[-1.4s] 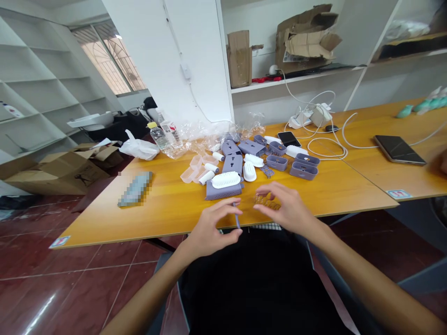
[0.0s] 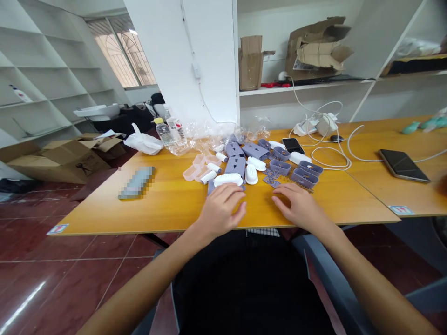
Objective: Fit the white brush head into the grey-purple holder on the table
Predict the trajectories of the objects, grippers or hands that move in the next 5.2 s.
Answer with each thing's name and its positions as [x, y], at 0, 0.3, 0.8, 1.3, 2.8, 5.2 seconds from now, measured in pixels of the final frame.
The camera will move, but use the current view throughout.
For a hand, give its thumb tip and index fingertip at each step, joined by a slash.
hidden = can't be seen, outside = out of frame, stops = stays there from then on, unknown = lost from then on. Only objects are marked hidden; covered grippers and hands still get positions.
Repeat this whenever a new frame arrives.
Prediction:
left hand: [241, 202]/[247, 198] [198, 194]/[198, 183] [204, 199]/[203, 183] [203, 200]/[204, 188] [203, 200]/[204, 193] unknown
right hand: [274, 196]/[269, 196] [259, 204]/[251, 194] [251, 200]/[251, 186] [251, 204]/[252, 187] [251, 204]/[250, 187] [256, 205]/[253, 188]

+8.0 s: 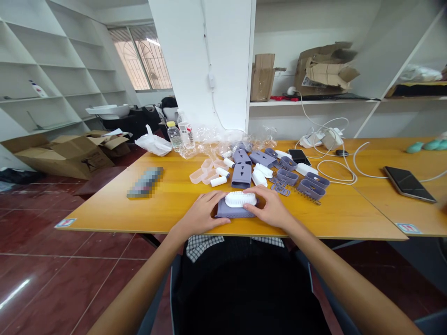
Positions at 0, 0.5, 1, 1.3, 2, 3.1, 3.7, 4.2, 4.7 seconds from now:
right hand: [244, 204]/[241, 195] [251, 202]/[245, 197] [248, 199]/[249, 201] [248, 198]/[248, 202] [249, 197]/[249, 201] [241, 205]/[238, 193] [243, 198]/[240, 196] [241, 201]/[239, 200] [243, 198]/[243, 200]

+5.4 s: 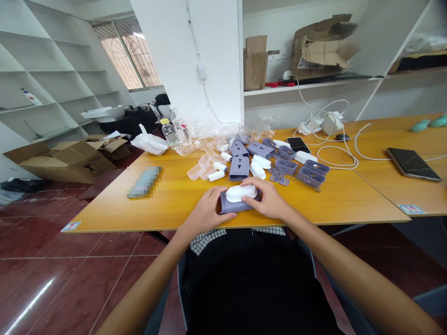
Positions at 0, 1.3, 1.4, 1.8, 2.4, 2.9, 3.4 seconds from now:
grey-purple holder with keyhole slots: [237, 203] [238, 203] [238, 203] [238, 202] [238, 201] [238, 198] [235, 191]
white oval brush head: [241, 193] [240, 193] [240, 193] [240, 193] [242, 191] [245, 188] [259, 180]
left hand: [235, 214]/[231, 192] [235, 214]/[232, 190] [235, 214]/[232, 190] [235, 214]/[232, 191] [235, 213]/[232, 190] [235, 210]/[231, 188] [230, 204]/[225, 185]
right hand: [241, 198]/[238, 189] [241, 197]/[237, 189] [241, 197]/[238, 189] [240, 197]/[237, 189] [240, 193]/[241, 193] [246, 185]/[247, 191] [258, 177]/[258, 182]

